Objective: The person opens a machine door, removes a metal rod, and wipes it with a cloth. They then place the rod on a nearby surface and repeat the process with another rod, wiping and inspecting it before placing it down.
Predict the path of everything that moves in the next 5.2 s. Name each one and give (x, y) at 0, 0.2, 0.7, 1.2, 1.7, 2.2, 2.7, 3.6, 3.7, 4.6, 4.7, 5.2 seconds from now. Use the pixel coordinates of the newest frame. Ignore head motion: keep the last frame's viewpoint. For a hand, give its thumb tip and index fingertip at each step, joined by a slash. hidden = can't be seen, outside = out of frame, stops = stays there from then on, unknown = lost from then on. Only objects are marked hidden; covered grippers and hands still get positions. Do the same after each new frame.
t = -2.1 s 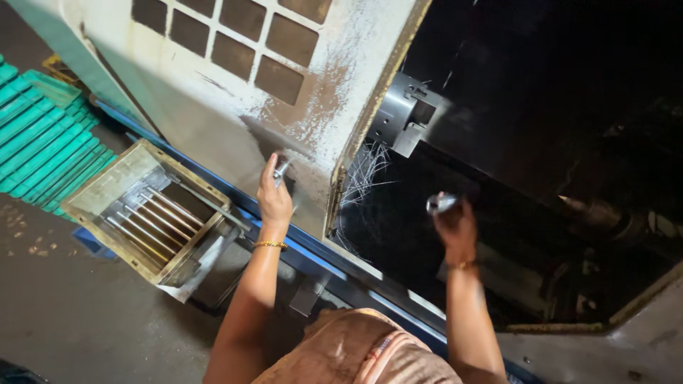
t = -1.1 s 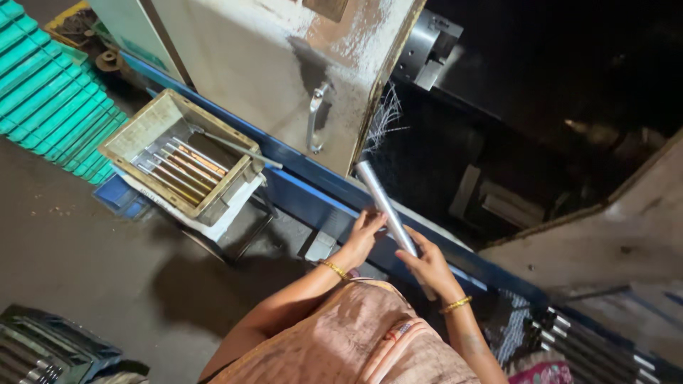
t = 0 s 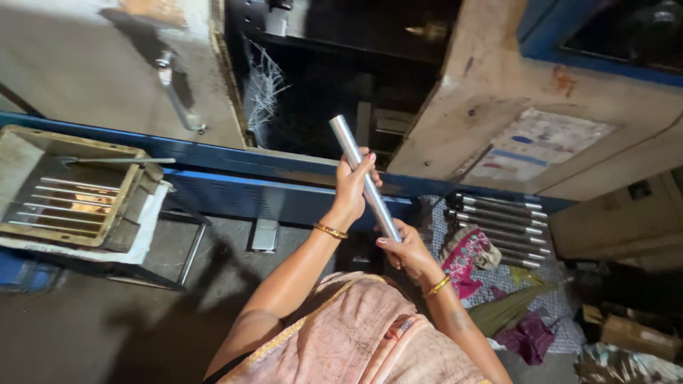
shiny silver metal rod: (366, 181) (393, 193) (428, 251) (508, 284) (512, 285) (506, 281) stops
pink patterned and beige cloth: (470, 259) (470, 259) (470, 259) (470, 259) (470, 259) (475, 255) (491, 242) (462, 229) (450, 230) (443, 234) (442, 236) (414, 232)
left hand: (372, 157)/(365, 153) (390, 133)/(382, 132) (413, 148)/(405, 144) (459, 205)/(458, 204) (443, 221)/(444, 218) (449, 225)/(448, 224) (441, 217)/(439, 217) (450, 214)/(459, 219) (446, 215)/(454, 219) (447, 214)/(452, 219) (445, 215)/(451, 221) (422, 209)/(422, 216)
right hand: (377, 242)/(377, 232) (412, 253)/(409, 237) (464, 302)/(463, 284) (498, 280)/(495, 286) (494, 262)/(494, 271) (458, 265)/(494, 243) (503, 238)/(505, 230) (489, 211)/(463, 194) (466, 215)/(446, 205) (452, 210)/(467, 201) (444, 221)/(461, 206) (464, 247)/(463, 239)

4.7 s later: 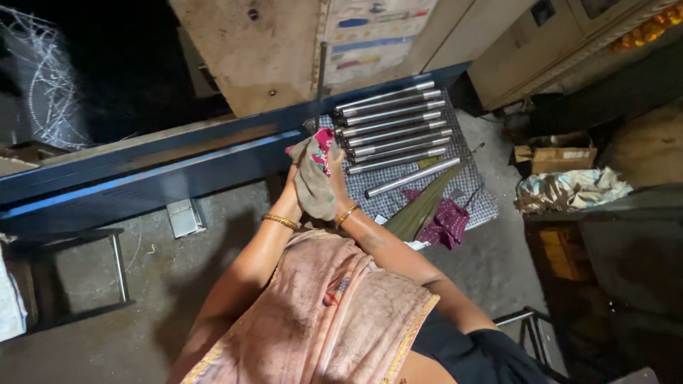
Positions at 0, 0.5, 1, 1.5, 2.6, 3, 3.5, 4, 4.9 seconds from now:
dark metal rod with bright ends: (397, 160) (397, 160) (405, 154) (424, 149) (53, 251) (69, 246) (23, 63) outside outside
pink patterned and beige cloth: (316, 171) (291, 173) (304, 182) (312, 199) (105, 230) (95, 256) outside outside outside
left hand: (308, 147)/(320, 149) (279, 151)/(289, 155) (293, 166)/(295, 155) (309, 178)/(321, 184) (133, 265)/(113, 226) (121, 292)/(114, 257) outside outside outside
right hand: (300, 162)/(313, 135) (349, 168)/(346, 159) (352, 165)/(348, 158) (417, 144)/(428, 131) (143, 197)/(136, 197) (141, 193)/(129, 206) (92, 33)/(84, 43) outside outside

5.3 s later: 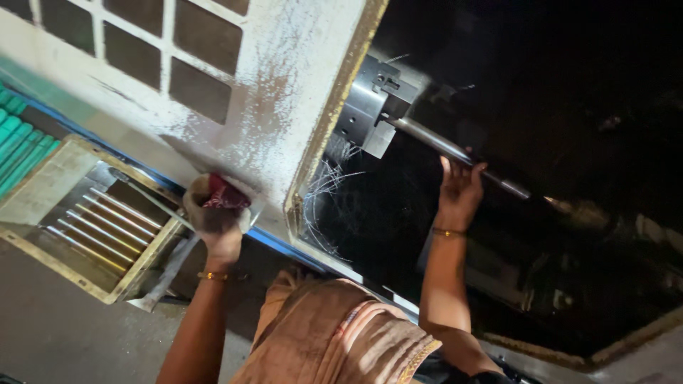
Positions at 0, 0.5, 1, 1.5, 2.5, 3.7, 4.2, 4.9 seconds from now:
pink patterned and beige cloth: (217, 203) (220, 200) (221, 196) (218, 201) (205, 217) (200, 206) stops
left hand: (215, 196)/(205, 186) (246, 201)/(210, 184) (231, 197)/(194, 189) (225, 196)/(211, 180) (213, 209)/(210, 199) (204, 197)/(195, 186) (196, 201)/(200, 191) (198, 202)/(202, 191)
right hand: (489, 163)/(474, 148) (492, 157)/(475, 141) (493, 157)/(476, 146) (442, 187)/(432, 179) (413, 295)/(380, 289) (680, 353)/outside unknown

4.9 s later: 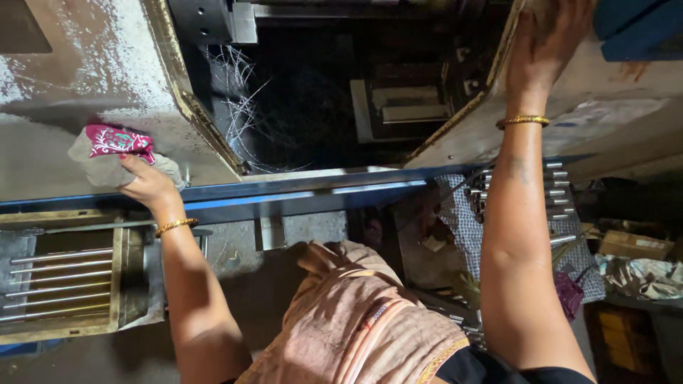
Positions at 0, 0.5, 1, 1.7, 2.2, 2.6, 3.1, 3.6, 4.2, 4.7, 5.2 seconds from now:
pink patterned and beige cloth: (120, 153) (123, 151) (124, 149) (122, 151) (121, 150) (123, 150) (122, 153) (124, 154) (119, 155) (245, 195) (340, 224)
right hand: (526, 6)/outside (529, 7)/outside (528, 15)/outside (532, 15)/outside (533, 17)/outside (535, 18)/(539, 1) (537, 19)/(541, 2) (532, 17)/(542, 2) (536, 17)/(542, 5) (524, 50)/(528, 46) (396, 224)/(385, 206)

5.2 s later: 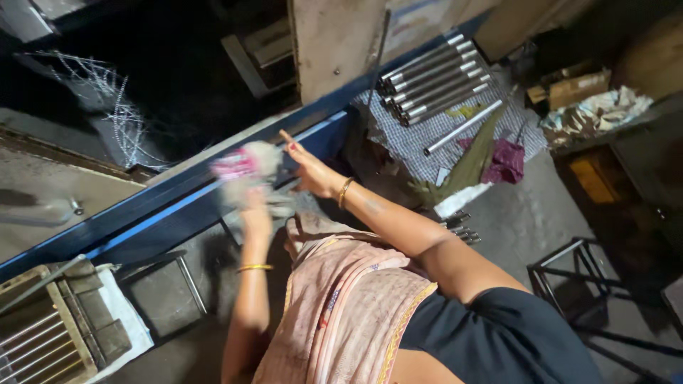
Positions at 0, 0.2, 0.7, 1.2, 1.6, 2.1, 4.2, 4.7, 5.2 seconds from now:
dark metal rod with bright ends: (448, 105) (448, 105) (448, 105) (448, 105) (464, 93) (447, 138) hidden (242, 83) (251, 101)
pink patterned and beige cloth: (248, 173) (306, 175) (372, 168) (425, 135) (440, 140) (333, 161) hidden outside outside
left hand: (255, 184)/(243, 173) (326, 196)/(316, 178) (391, 144)/(368, 134) (440, 98)/(435, 95) (453, 110)/(456, 111) (342, 137)/(341, 130) unknown
right hand: (292, 146)/(282, 136) (316, 147)/(302, 152) (395, 125)/(391, 124) (438, 98)/(433, 98) (448, 80)/(438, 88) (430, 158)/(432, 164) (161, 40)/(162, 41) (197, 60)/(205, 69) (251, 108)/(257, 109)

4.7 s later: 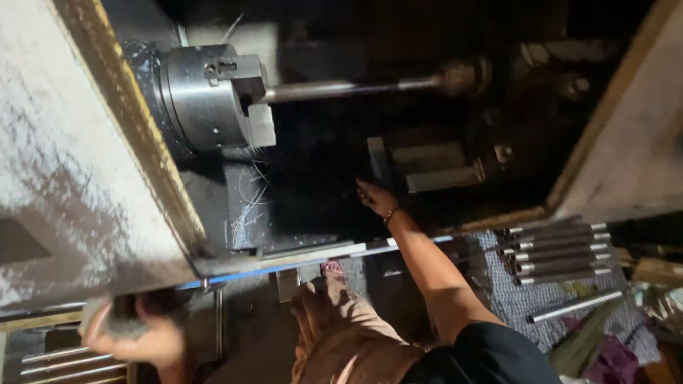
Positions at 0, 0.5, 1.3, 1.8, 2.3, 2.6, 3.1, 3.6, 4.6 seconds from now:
dark metal rod with bright ends: (376, 197) (381, 223) (514, 345) (557, 311) (547, 293) stops
pink patterned and beige cloth: (123, 318) (137, 304) (250, 304) (323, 305) (359, 265) (378, 252) (394, 99) (392, 89) (340, 164)
right hand: (350, 172)/(353, 181) (388, 241)/(390, 241) outside/(531, 378) (545, 303)/(560, 315) (457, 300)/(463, 272) (379, 242)/(379, 218) (404, 76)/(391, 72) (398, 58)/(385, 53) (329, 163)/(308, 150)

